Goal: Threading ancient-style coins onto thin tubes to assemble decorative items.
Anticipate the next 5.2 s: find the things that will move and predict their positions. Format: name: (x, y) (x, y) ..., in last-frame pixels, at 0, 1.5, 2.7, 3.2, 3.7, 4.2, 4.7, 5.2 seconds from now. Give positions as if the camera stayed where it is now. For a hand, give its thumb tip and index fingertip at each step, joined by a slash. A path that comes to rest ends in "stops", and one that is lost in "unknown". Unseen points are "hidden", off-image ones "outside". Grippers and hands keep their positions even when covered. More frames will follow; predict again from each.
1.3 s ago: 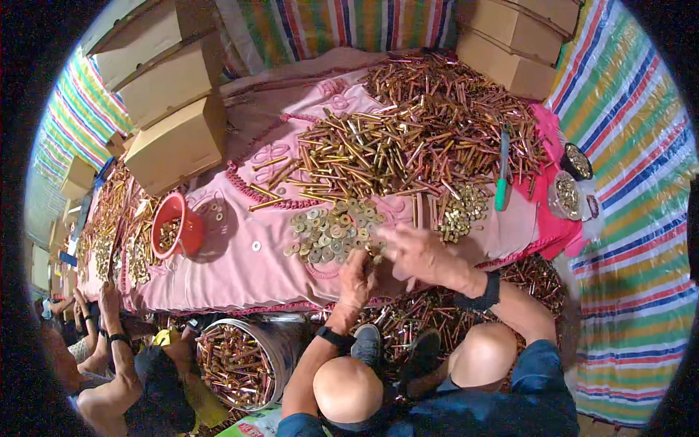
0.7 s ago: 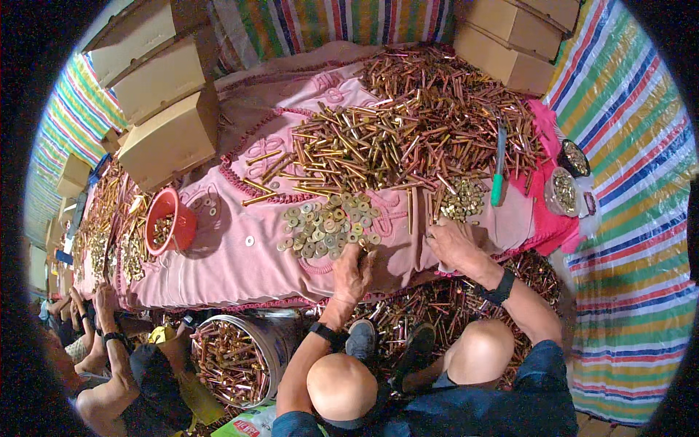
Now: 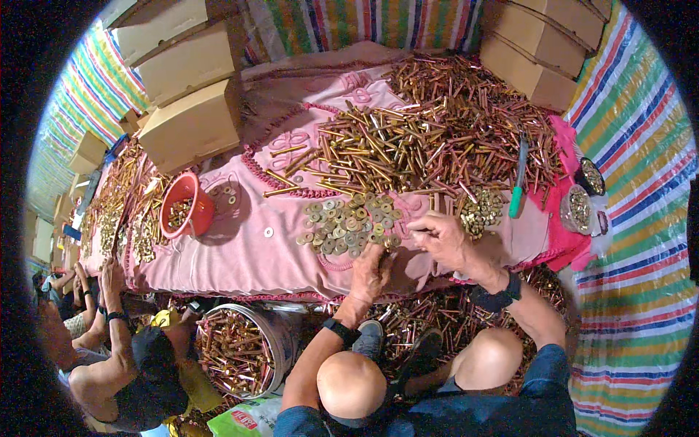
right hand: (415, 237)/(411, 229) (386, 253)/(392, 243) (434, 264)/(440, 259) (439, 223)/(436, 218) (398, 245)/(397, 242) (395, 241)/(399, 235) (398, 231)/(399, 228) (390, 237)/(390, 236)

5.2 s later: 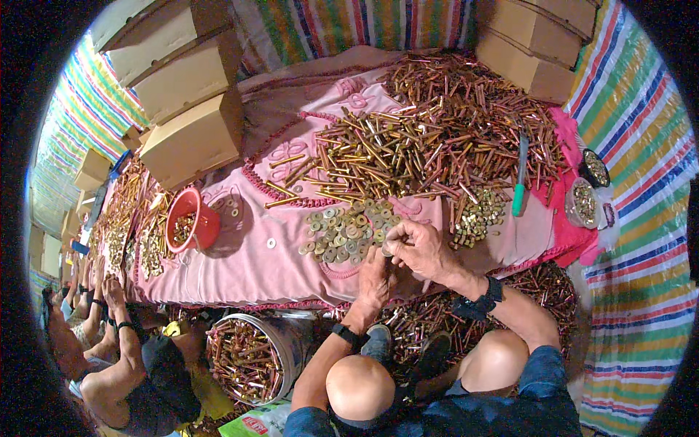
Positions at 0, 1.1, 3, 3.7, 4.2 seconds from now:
right hand: (388, 244)/(389, 243) (417, 207)/(420, 182) (453, 249)/(459, 248) (396, 248)/(387, 236) (391, 250)/(386, 239)

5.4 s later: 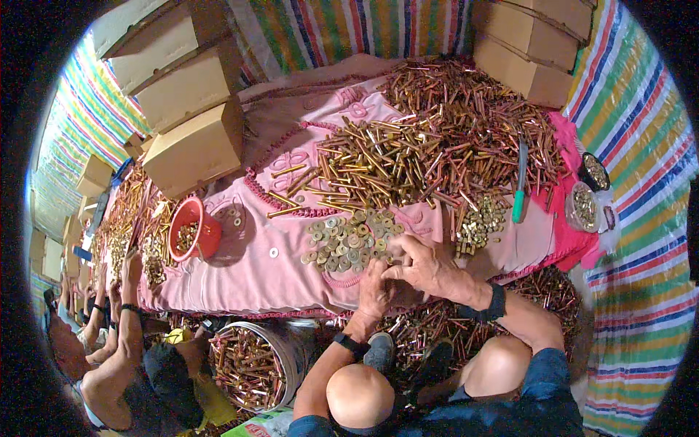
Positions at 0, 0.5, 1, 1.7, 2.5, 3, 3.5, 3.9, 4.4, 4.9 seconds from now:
brass bolt with sleeve tube: hidden hidden hidden (427, 197) (378, 258) (386, 261) (389, 262) stops
left hand: (393, 282)/(390, 267) (400, 276)/(401, 266) (403, 273)/(401, 269) (408, 275)/(405, 270) (389, 258)/(390, 254) (395, 265)/(391, 260) (397, 265)/(393, 267) (397, 267)/(393, 263) (399, 266)/(396, 260) (396, 270)/(392, 266)
right hand: (389, 271)/(394, 256) (423, 208)/(430, 206) (425, 206)/(427, 203) (437, 210)/(442, 201) (412, 238)/(411, 232) (440, 192)/(440, 191) (403, 226)/(403, 219) (392, 253)/(390, 256) (392, 253)/(399, 259) (383, 205)/(375, 214)

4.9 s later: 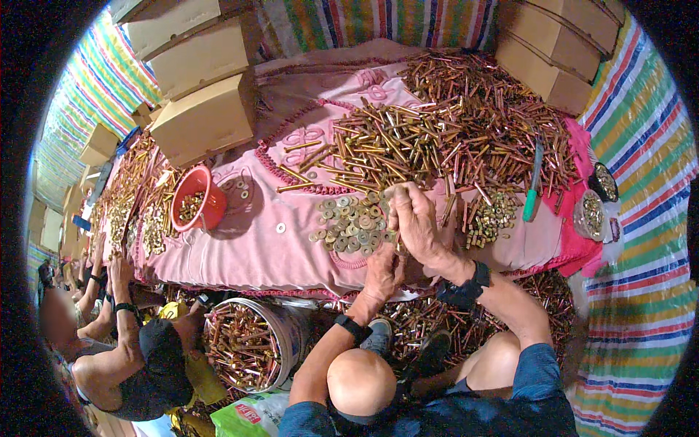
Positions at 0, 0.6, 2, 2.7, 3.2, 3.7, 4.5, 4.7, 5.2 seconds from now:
right hand: (398, 188)/(389, 197) (401, 217)/(394, 193) (465, 247)/(462, 243) (426, 241)/(420, 234) (413, 242)/(404, 231) (405, 243)/(400, 233) (404, 245)/(403, 233) (401, 247)/(403, 237) (401, 247)/(403, 239)

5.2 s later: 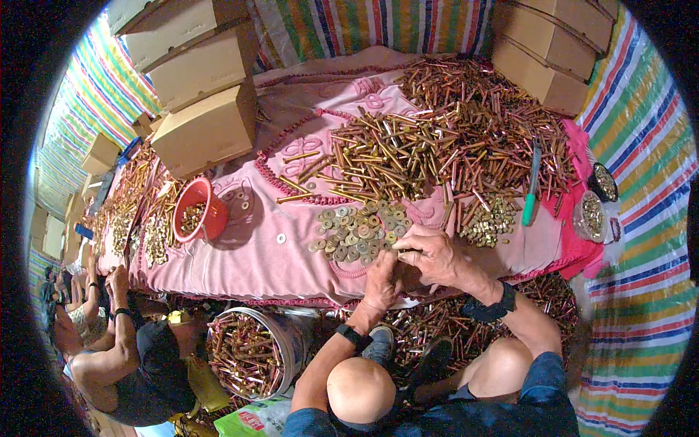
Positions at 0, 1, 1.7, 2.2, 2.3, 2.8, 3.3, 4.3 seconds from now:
brass bolt with sleeve tube: (399, 252) (396, 256) (401, 254) (399, 252) (401, 253) (401, 252) (400, 256) (423, 294)
left hand: (400, 270)/(398, 258) (400, 275)/(401, 257) (403, 271)/(402, 259) (403, 277)/(403, 254) (405, 278)/(403, 255) (403, 274)/(402, 259) (401, 275)/(399, 263) (416, 272)/(413, 267)
right hand: (400, 255)/(402, 248) (404, 260)/(397, 252) (404, 257)/(407, 247) (411, 256)/(399, 246) (411, 257)/(403, 246) (403, 263)/(408, 249) (397, 266)/(407, 254) (444, 207)/(452, 210)

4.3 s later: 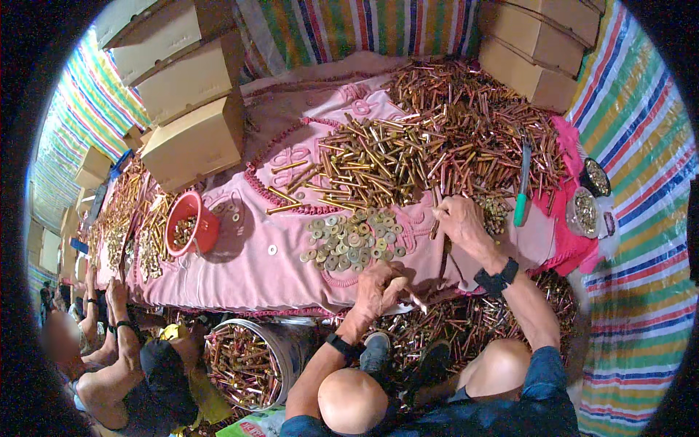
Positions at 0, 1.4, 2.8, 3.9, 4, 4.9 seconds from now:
left hand: (408, 278)/(405, 273) (394, 261)/(392, 260) (393, 267)/(386, 263) (392, 270)/(388, 263) (391, 271)/(387, 263) (391, 263)/(385, 258)
right hand: (434, 212)/(442, 214) (433, 237)/(427, 229) (402, 243)/(406, 251) (386, 219)/(372, 221) (384, 224)/(372, 224) (457, 245)/(454, 236)

